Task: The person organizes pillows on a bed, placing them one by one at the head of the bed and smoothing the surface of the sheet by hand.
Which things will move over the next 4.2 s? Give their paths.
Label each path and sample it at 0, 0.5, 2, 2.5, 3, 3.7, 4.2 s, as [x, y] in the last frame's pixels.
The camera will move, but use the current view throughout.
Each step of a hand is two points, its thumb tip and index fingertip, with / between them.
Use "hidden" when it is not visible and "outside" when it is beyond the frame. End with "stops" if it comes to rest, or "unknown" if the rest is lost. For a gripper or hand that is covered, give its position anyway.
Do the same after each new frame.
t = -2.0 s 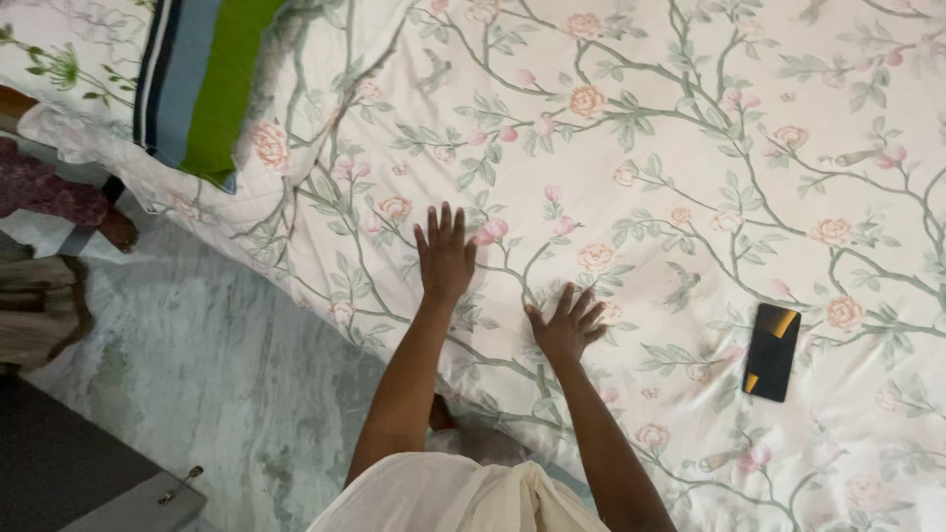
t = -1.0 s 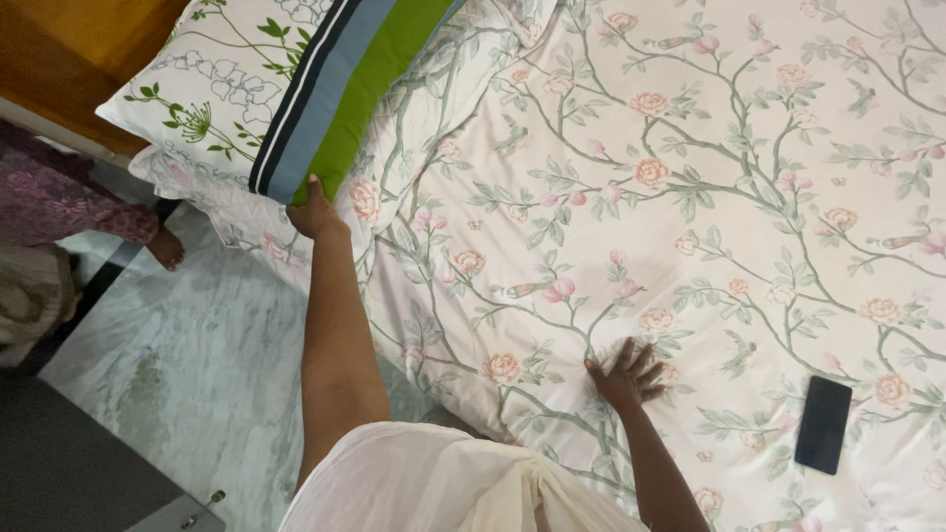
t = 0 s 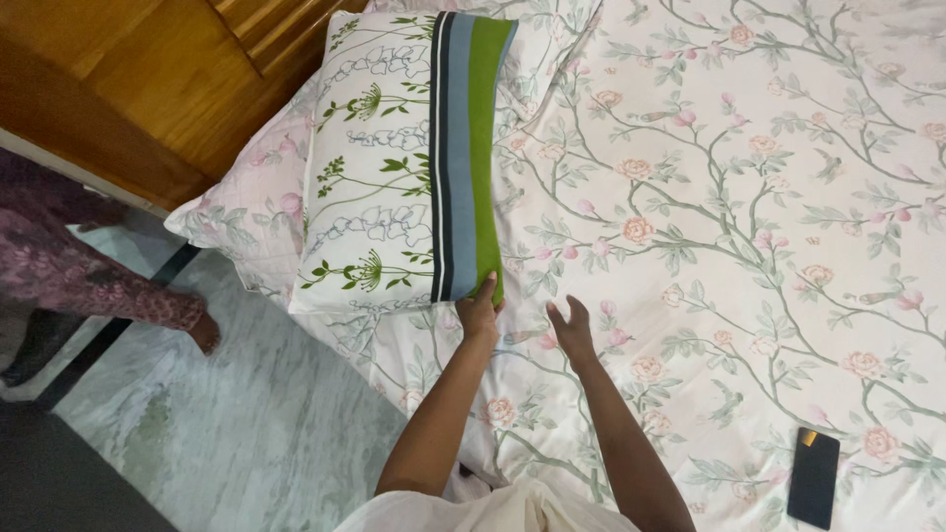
white pillow with green and blue stripes: [406, 163] [428, 165] [527, 223] [564, 250] [575, 265] [590, 280] [580, 272]
left hand: [493, 277]/[481, 277] [455, 271]/[454, 267] [460, 265]/[467, 242] [493, 271]/[502, 246] [500, 278]/[510, 263] [510, 258]/[513, 241] [530, 252]/[496, 229]
right hand: [546, 303]/[569, 290] [491, 265]/[496, 254] [594, 308]/[592, 302] [628, 339]/[644, 329] [637, 351]/[659, 343] [644, 361]/[670, 351] [623, 342]/[652, 335]

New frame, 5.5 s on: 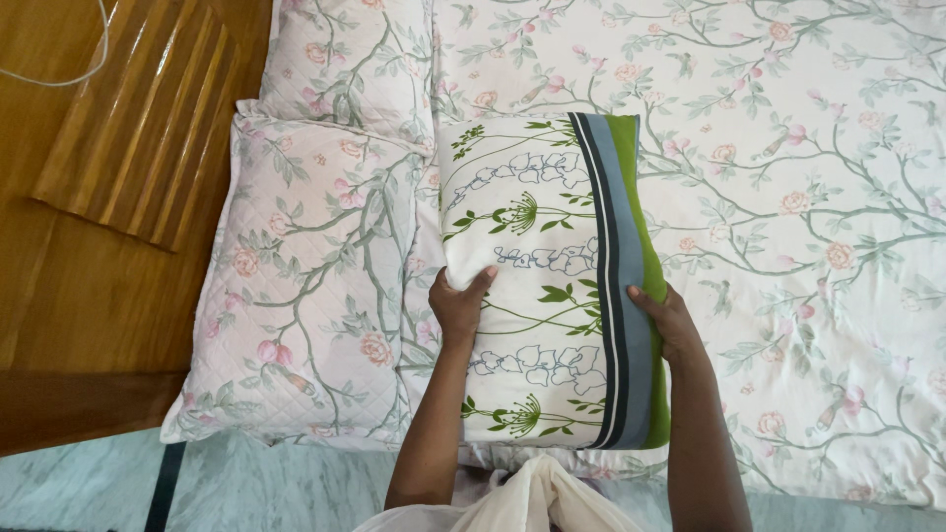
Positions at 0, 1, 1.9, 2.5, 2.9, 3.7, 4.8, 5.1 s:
white pillow with green and blue stripes: [547, 273] [547, 276] [594, 273] [653, 284] [642, 281] [616, 296] [632, 304] [644, 308]
left hand: [492, 269]/[473, 264] [494, 274]/[473, 269] [538, 271]/[516, 270] [596, 275]/[571, 275] [590, 275]/[566, 279] [624, 329]/[583, 290] [381, 374]/[379, 423] [373, 382]/[377, 420]
right hand: [632, 289]/[636, 280] [624, 291]/[629, 288] [669, 287]/[668, 281] [718, 294]/[718, 289] [697, 293]/[702, 286] [655, 309]/[686, 289] [680, 328]/[689, 313] [691, 329]/[701, 314]

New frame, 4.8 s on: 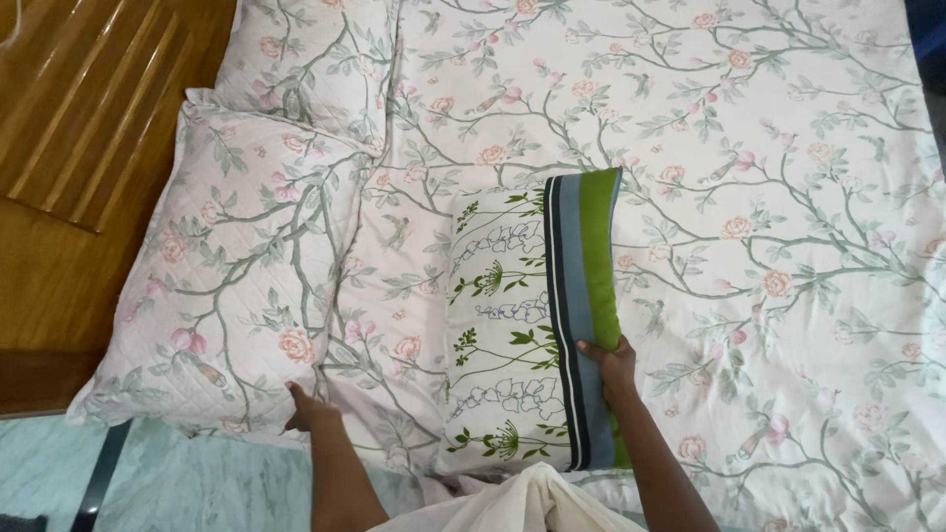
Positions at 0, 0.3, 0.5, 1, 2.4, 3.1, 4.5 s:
white pillow with green and blue stripes: [532, 319] [539, 330] [542, 334] [693, 335] outside [934, 444] [934, 444]
pink floral quilted pillow: [236, 269] [240, 280] [245, 281] [293, 288] [413, 324] [449, 384] [454, 347]
left hand: [283, 374]/[281, 425] [273, 382]/[279, 422] [279, 363]/[275, 373] [364, 303]/[321, 262] [519, 366]/[475, 326] [559, 427]/[538, 407] [397, 406]/[377, 429]
right hand: [582, 346]/[595, 332] [588, 348]/[602, 334] [590, 345]/[606, 329] [701, 355]/[725, 343] [925, 456]/outside [688, 366]/[700, 356] [514, 344]/[511, 307]

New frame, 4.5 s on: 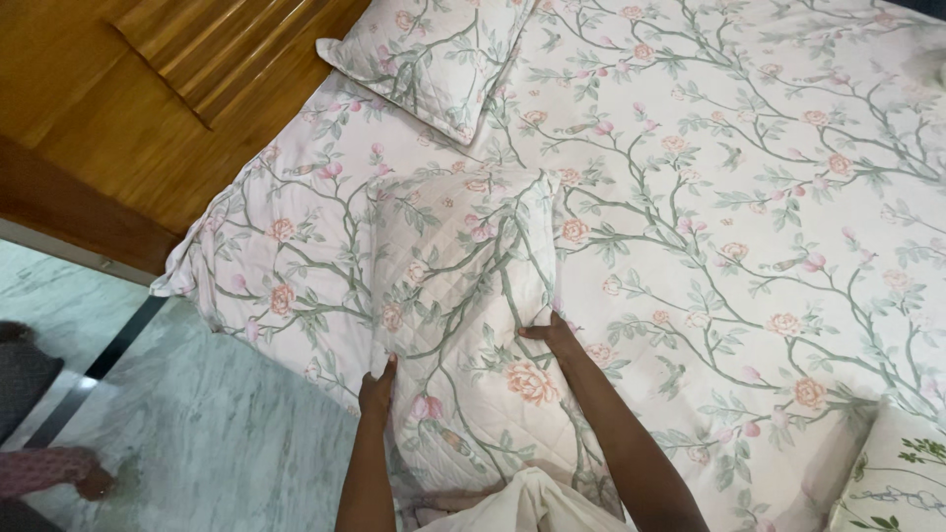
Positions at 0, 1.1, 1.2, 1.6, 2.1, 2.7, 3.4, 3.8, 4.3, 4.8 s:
pink floral quilted pillow: [466, 325] [406, 272] [406, 272] [426, 265] [475, 230] [493, 196] [496, 193] [498, 202] [545, 234] [662, 378]
left hand: [397, 353]/[372, 371] [311, 250]/[297, 234] [326, 244]/[292, 238] [370, 247]/[369, 237] [400, 273]/[342, 196] [428, 261]/[361, 191] [424, 260]/[362, 190] [417, 254]/[365, 178] [449, 255]/[428, 171] [550, 337]/[571, 243]
right hand: [521, 332]/[530, 302] [541, 363]/[550, 347] [552, 362]/[558, 352] [495, 334]/[493, 338] [564, 275]/[557, 261] [598, 263]/[606, 209] [594, 277]/[617, 223] [588, 296]/[621, 254] [618, 364]/[674, 344] outside

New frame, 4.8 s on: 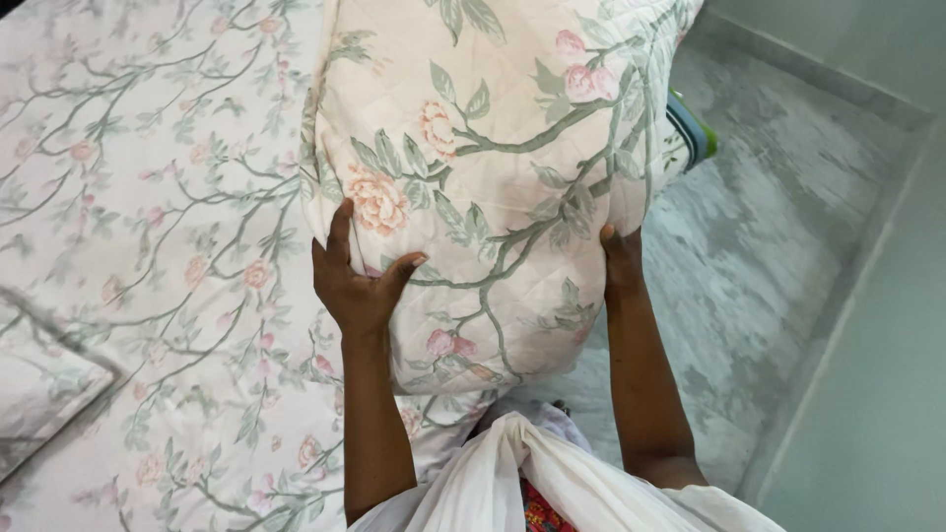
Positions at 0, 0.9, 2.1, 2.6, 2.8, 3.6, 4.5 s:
pink floral quilted pillow: [485, 177] [776, 140] [718, 224] [705, 235] [703, 237] [708, 265] [708, 265]
left hand: [429, 258]/[344, 205] [701, 170]/[673, 103] [674, 244]/[649, 212] [674, 266]/[648, 233] [670, 274]/[650, 240] [715, 268]/[710, 259] [578, 185]/[569, 182]
right hand: [602, 226]/[607, 177] [906, 202]/[920, 180] [772, 239]/[781, 235] [762, 244]/[770, 238] [762, 247]/[770, 243] [743, 265]/[744, 263] [648, 171]/[646, 170]

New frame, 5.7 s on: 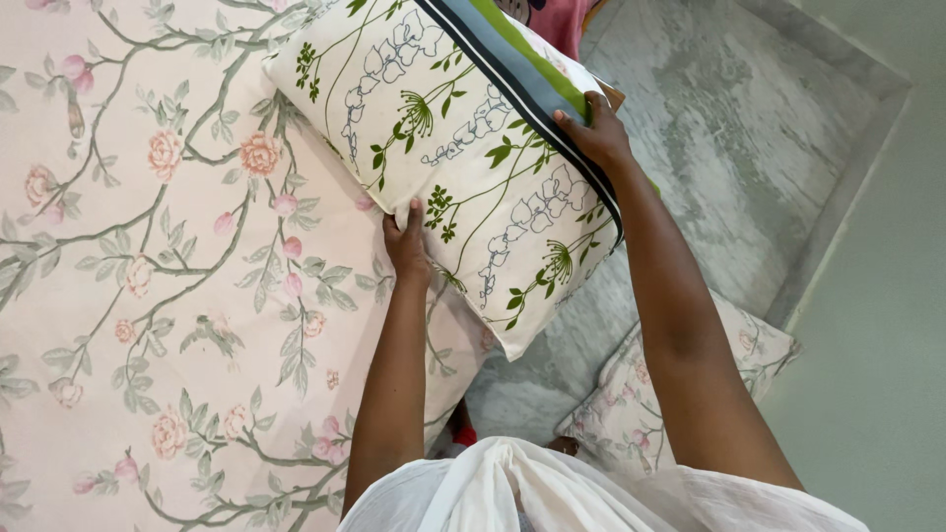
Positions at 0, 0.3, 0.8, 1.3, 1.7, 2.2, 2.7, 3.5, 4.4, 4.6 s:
white pillow with green and blue stripes: [451, 148] [445, 166] [423, 186] [443, 234] [487, 276] [522, 321] [567, 373] [586, 362] [606, 336] [605, 333]
left hand: [415, 201]/[402, 195] [414, 194]/[393, 185] [369, 232]/[347, 219] [390, 260]/[372, 241] [438, 270]/[426, 251] [469, 298]/[457, 268] [503, 326]/[494, 300] [521, 356]/[509, 334] [534, 378]/[522, 345] [534, 380]/[525, 346]
right hand: [556, 117]/[591, 94] [542, 130]/[551, 115] [528, 176]/[543, 141] [558, 226]/[582, 184] [614, 272]/[645, 232] [646, 328]/[675, 295] [678, 387]/[704, 356] [672, 399]/[691, 375] [665, 370]/[684, 357] [662, 378]/[683, 366]

